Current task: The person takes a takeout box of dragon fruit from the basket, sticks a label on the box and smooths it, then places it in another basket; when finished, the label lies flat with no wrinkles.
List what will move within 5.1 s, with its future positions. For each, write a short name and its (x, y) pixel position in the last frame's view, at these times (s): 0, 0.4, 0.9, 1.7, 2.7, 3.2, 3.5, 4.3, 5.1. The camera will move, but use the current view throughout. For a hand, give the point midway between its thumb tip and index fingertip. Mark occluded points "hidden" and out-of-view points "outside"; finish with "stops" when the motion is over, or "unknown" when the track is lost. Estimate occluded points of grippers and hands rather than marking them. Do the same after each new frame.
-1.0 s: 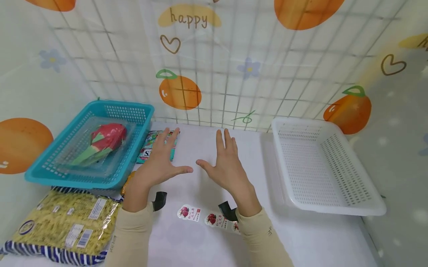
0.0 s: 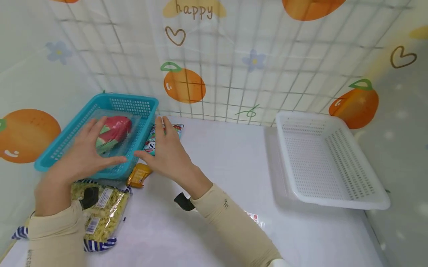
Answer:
left hand: (116, 137) (100, 140) unknown
right hand: (147, 134) (133, 137) (120, 137) (106, 136) (102, 150) (107, 157) (113, 144) stops

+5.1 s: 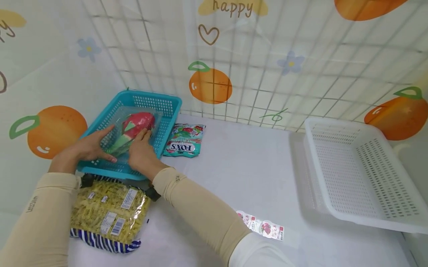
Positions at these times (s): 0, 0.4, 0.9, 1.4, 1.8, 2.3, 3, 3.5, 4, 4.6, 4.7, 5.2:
clear plastic box of dragon fruit: (132, 131) (133, 131) (132, 128) (130, 126) (131, 125) (132, 124) (140, 128) (153, 133) (163, 138) (180, 141) (184, 141) (197, 140)
left hand: (117, 141) (116, 140) (117, 139) (114, 138) (113, 138) (112, 137) (121, 143) (137, 149) (149, 156) (164, 161) (167, 160) (179, 159)
right hand: (138, 141) (136, 142) (133, 140) (129, 139) (129, 140) (132, 140) (142, 145) (161, 150) (174, 156) (191, 163) (193, 163) (205, 162)

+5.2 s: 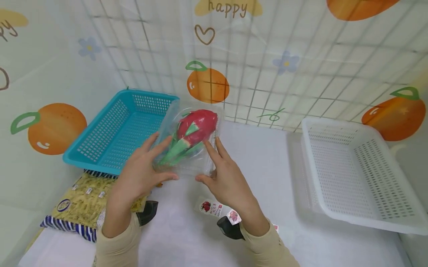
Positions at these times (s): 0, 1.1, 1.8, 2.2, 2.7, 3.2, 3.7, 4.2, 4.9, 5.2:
clear plastic box of dragon fruit: (191, 137) (206, 137) (225, 138) (227, 138) (228, 139) (229, 139) (231, 139) stops
left hand: (174, 157) (191, 155) (209, 153) (212, 153) (215, 152) (216, 151) (219, 152) (222, 152) (225, 155) (225, 154)
right hand: (199, 160) (216, 158) (235, 159) (237, 158) (239, 157) (240, 156) (242, 155) stops

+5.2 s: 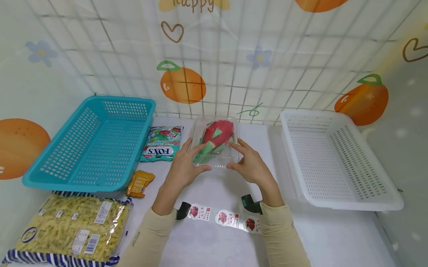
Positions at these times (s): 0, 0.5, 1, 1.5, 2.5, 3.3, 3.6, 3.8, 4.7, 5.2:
backing strip of fruit labels: (227, 219) (227, 219) (227, 219) (227, 219) (227, 219) (227, 219) (227, 219) (227, 218) (227, 219) (221, 206)
dragon fruit label sticker: (199, 212) (199, 212) (199, 212) (199, 212) (199, 212) (199, 212) (199, 212) (199, 212) (200, 206) (209, 176)
left hand: (207, 156) (208, 155) (208, 155) (207, 155) (196, 156) (189, 196) (193, 203) (193, 207) (193, 201) (206, 166)
right hand: (227, 154) (226, 153) (226, 153) (225, 153) (235, 151) (250, 190) (250, 209) (249, 220) (251, 231) (228, 236)

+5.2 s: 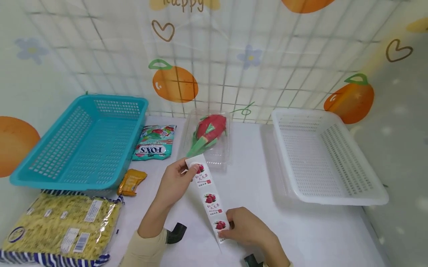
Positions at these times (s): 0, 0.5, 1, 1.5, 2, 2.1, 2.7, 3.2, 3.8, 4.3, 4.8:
backing strip of fruit labels: (212, 203) (210, 196) (212, 195) (213, 196) (213, 197) (215, 197) (219, 195) (220, 197) (230, 213) stops
dragon fruit label sticker: (201, 174) (215, 164) (215, 165) (217, 167) (218, 167) (219, 168) (222, 169) (226, 175) (234, 181) stops
left hand: (198, 164) (215, 154) (215, 154) (217, 160) (221, 160) (221, 160) (218, 159) (223, 165) (231, 185) (231, 189) (232, 175)
right hand: (219, 233) (203, 229) (223, 186) (218, 156) (221, 156) (222, 157) (222, 159) (228, 169) (236, 171) stops

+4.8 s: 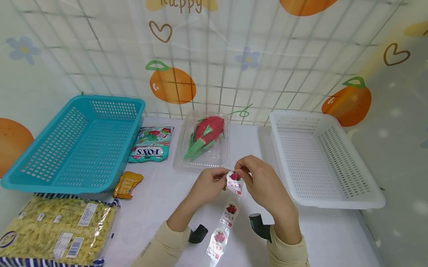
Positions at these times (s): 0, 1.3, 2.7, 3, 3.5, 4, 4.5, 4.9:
dragon fruit label sticker: (234, 182) (226, 172) (209, 142) (207, 132) stops
left hand: (230, 178) (218, 163) (203, 132) (202, 123) stops
right hand: (236, 172) (229, 184) (212, 154) (211, 144) stops

